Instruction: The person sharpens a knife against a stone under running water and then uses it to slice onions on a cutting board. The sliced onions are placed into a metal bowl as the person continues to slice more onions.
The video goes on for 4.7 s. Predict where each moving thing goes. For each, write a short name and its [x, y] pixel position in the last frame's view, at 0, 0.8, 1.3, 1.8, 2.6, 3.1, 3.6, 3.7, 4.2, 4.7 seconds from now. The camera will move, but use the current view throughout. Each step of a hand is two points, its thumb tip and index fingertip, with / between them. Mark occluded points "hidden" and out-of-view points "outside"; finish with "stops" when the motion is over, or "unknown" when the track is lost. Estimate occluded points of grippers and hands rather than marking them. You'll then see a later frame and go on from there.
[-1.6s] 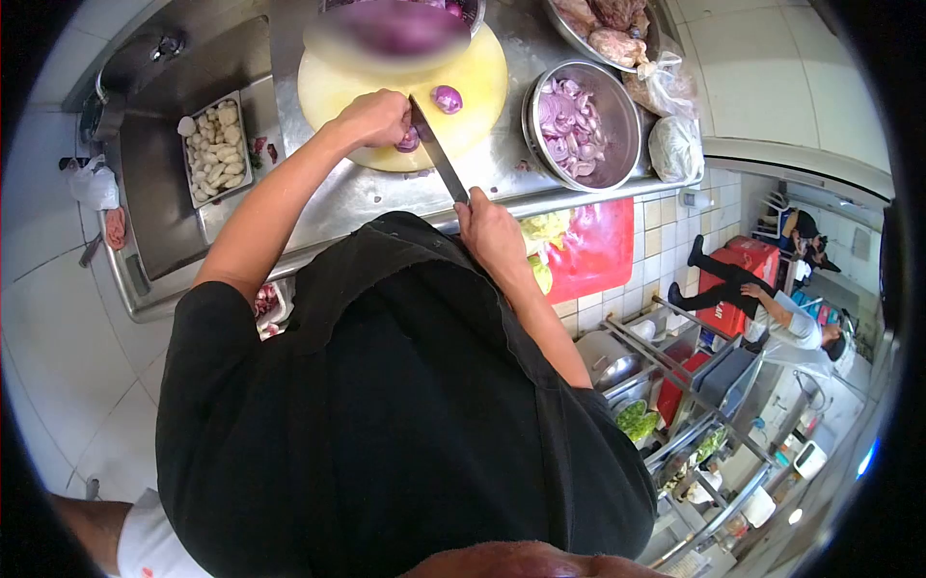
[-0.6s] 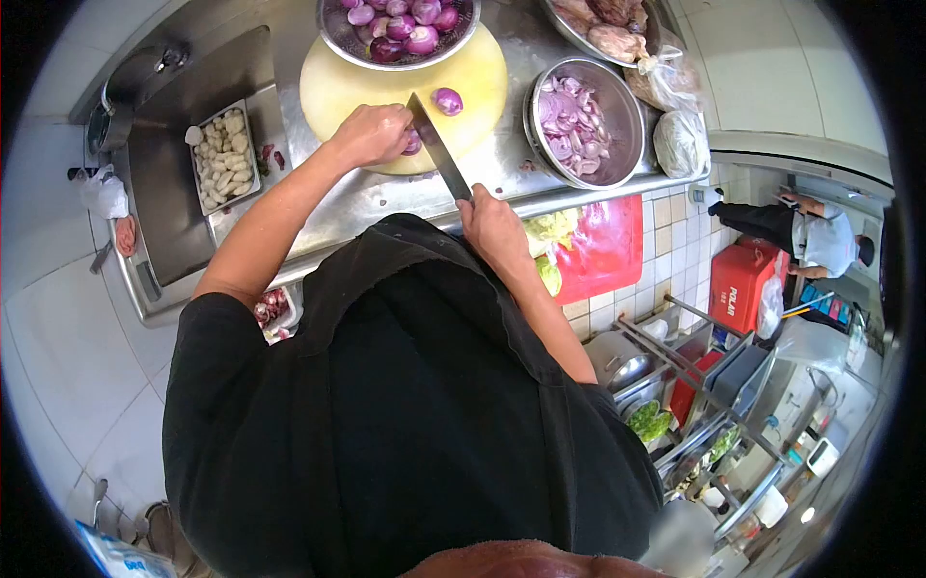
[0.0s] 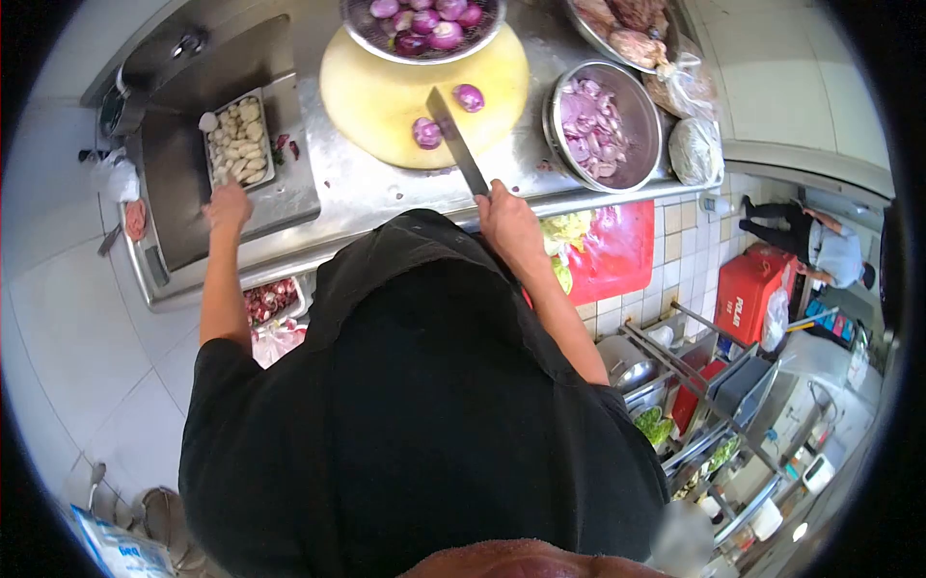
steel cleaver with wooden handle: [462, 152] [460, 159] [459, 156] [475, 153] [455, 154] [450, 151] [450, 150] [445, 149] [449, 155] [455, 177]
left hand: [238, 188]/[237, 191] [424, 143]/[427, 135] [421, 143]/[425, 132] [428, 139]/[421, 119] [420, 135]/[423, 125] [421, 132]/[423, 125] [418, 132]/[420, 124] [417, 131]/[419, 124] [415, 130]/[418, 125] [483, 107]/[486, 100]

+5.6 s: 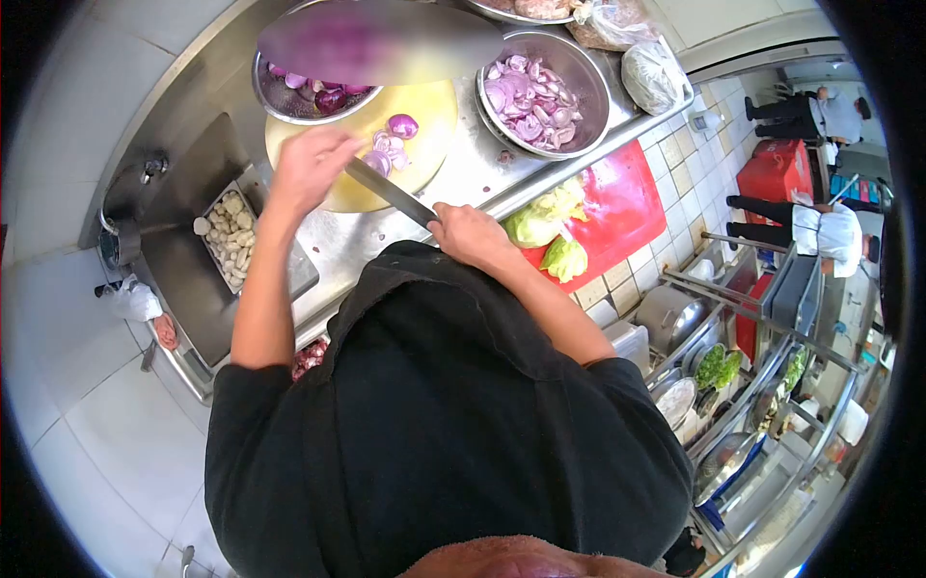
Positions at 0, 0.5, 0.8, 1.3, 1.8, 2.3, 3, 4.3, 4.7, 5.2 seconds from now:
steel cleaver with wooden handle: [398, 197] [402, 204] [398, 201] [420, 171] [402, 186] [398, 184] [392, 188] [419, 177] [407, 183] [402, 184]
peeled red onion piece: [402, 126] [402, 126] [410, 123] [368, 180] [371, 182] [370, 181] [370, 183] [372, 172] [377, 179] [380, 178]
left hand: [358, 145]/[352, 149] [402, 146]/[392, 117] [412, 131]/[403, 114] [373, 187]/[360, 164] [365, 191]/[366, 180] [367, 190]/[366, 180] [367, 190]/[362, 181] [377, 182]/[362, 168] [371, 182]/[373, 171] [373, 181]/[372, 173]
right hand: [435, 225]/[444, 221] [430, 228]/[438, 222] [428, 228]/[436, 222] [450, 205]/[461, 199] [439, 219]/[450, 214] [436, 217]/[447, 214] [430, 221]/[442, 219] [448, 215]/[461, 212] [436, 218]/[449, 214] [437, 215]/[448, 216]

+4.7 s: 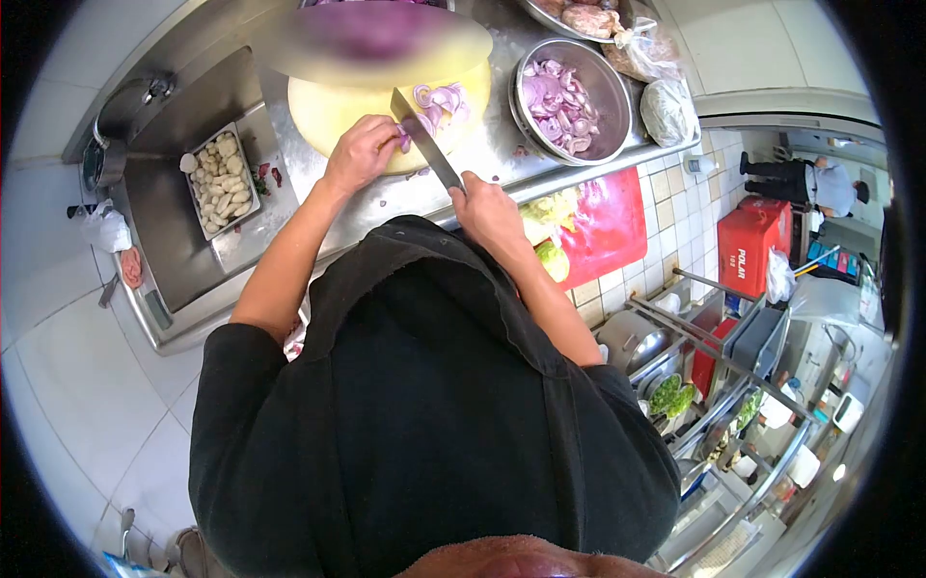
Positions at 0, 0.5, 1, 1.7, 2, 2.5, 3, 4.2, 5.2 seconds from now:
steel cleaver with wooden handle: [433, 150] [428, 150] [424, 149] [427, 151] [420, 152] [423, 155] [421, 157] [414, 158] [419, 148]
dark red onion: hidden hidden hidden hidden hidden hidden [371, 54] [367, 144] [383, 141]
left hand: [395, 142]/[400, 132] [395, 142]/[397, 134] [394, 144]/[395, 133] [394, 142]/[393, 133] [393, 141]/[393, 132] [392, 141]/[393, 134] [384, 56]/[374, 44] [373, 154]/[364, 134] [378, 151]/[378, 141]

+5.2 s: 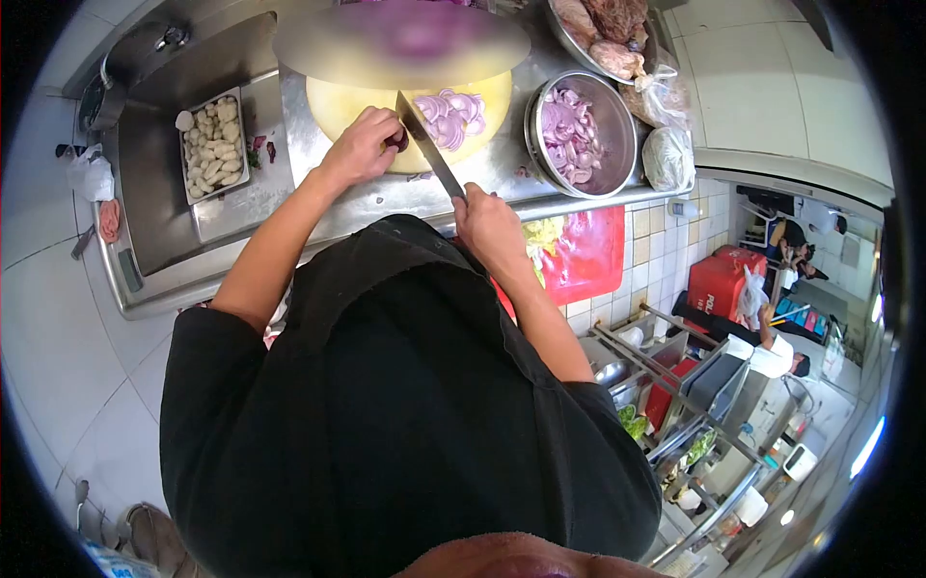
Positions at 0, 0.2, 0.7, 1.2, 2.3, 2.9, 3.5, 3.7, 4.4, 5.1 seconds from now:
steel cleaver with wooden handle: [434, 153] [427, 153] [426, 154] [425, 156] [435, 154] [430, 157] [428, 155] [426, 157] [435, 147] [425, 183]
left hand: [390, 148]/[393, 138] [389, 148]/[392, 138] [390, 150]/[393, 138] [391, 150]/[392, 136] [399, 146]/[405, 138] [404, 144]/[405, 136] [403, 144]/[404, 136] [402, 143]/[403, 136] [401, 141]/[402, 135] [433, 87]/[434, 83]

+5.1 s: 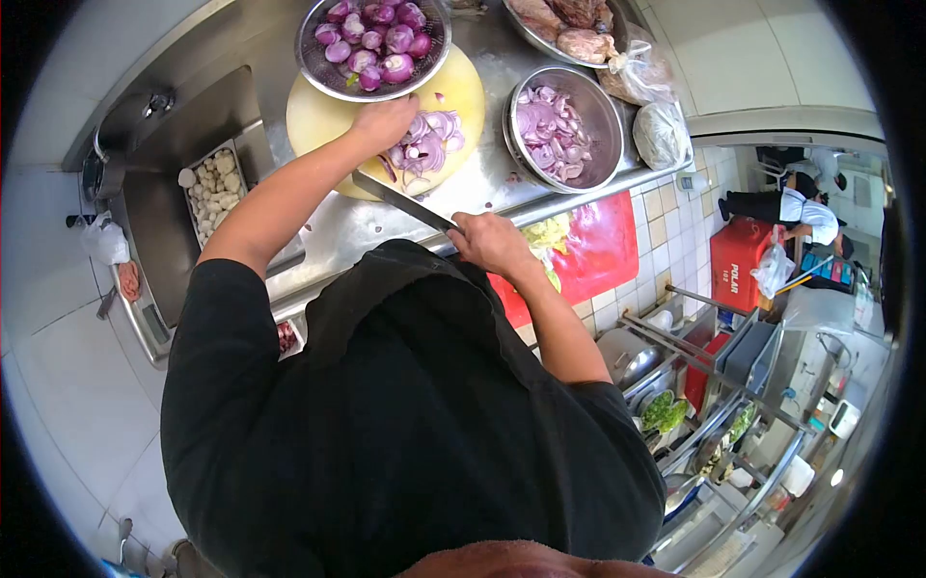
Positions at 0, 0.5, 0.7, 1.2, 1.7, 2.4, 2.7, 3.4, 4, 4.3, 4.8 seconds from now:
steel cleaver with wooden handle: [412, 208] [434, 172] [428, 168] [410, 181] [407, 181] [416, 175] [419, 173] [412, 179] [410, 178] [411, 182] [413, 186]
red onion half: [409, 101] [345, 149] [375, 172] [380, 174] [378, 174] [376, 175] [383, 173] [388, 176] stops
left hand: [405, 113]/[406, 108] [346, 154]/[339, 139] [368, 172]/[364, 152] [370, 182]/[377, 168] [371, 182]/[375, 169] [374, 177]/[376, 165] [389, 175]/[375, 160] [382, 176]/[383, 169] stops
right hand: [453, 234]/[462, 231] [465, 204]/[475, 202] [455, 206]/[468, 207] [440, 218]/[452, 217] [438, 217]/[451, 217] [440, 205]/[454, 207] [441, 209]/[457, 209] [441, 215]/[452, 216] [440, 218]/[454, 220] [442, 220]/[456, 221] [443, 227]/[459, 227]

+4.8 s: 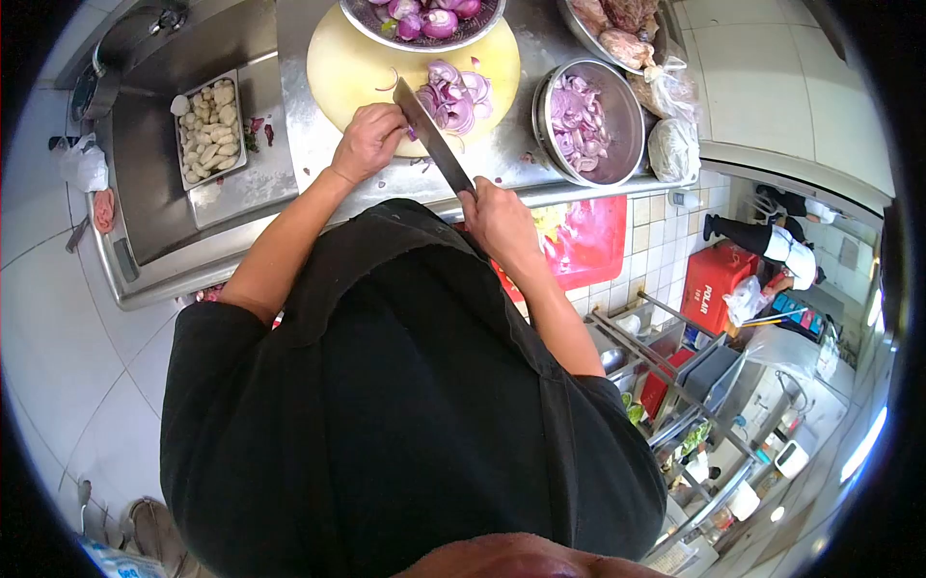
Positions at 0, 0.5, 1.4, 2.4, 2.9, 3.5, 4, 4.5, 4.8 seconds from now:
steel cleaver with wooden handle: [438, 146] [443, 137] [605, 199] [452, 164] [542, 175] [566, 157] [515, 138] [514, 141] [479, 145]
pile of red onion slices: [456, 97] [456, 97] [456, 97] [462, 92] [563, 96] [576, 119] stops
left hand: [400, 131]/[402, 123] [405, 129]/[408, 121] [606, 145]/[603, 107] [472, 111]/[470, 76] [575, 122]/[584, 90] [469, 89]/[468, 75] [478, 75]/[478, 57] [478, 110]/[469, 84] [476, 98]/[469, 72]
right hand: [463, 194]/[478, 197] [470, 179]/[484, 182] [608, 252]/[621, 248] [455, 186]/[457, 196] [538, 202]/[535, 204] [566, 209]/[564, 211] [512, 179]/[513, 184] [509, 181]/[508, 185] [476, 184]/[475, 185]

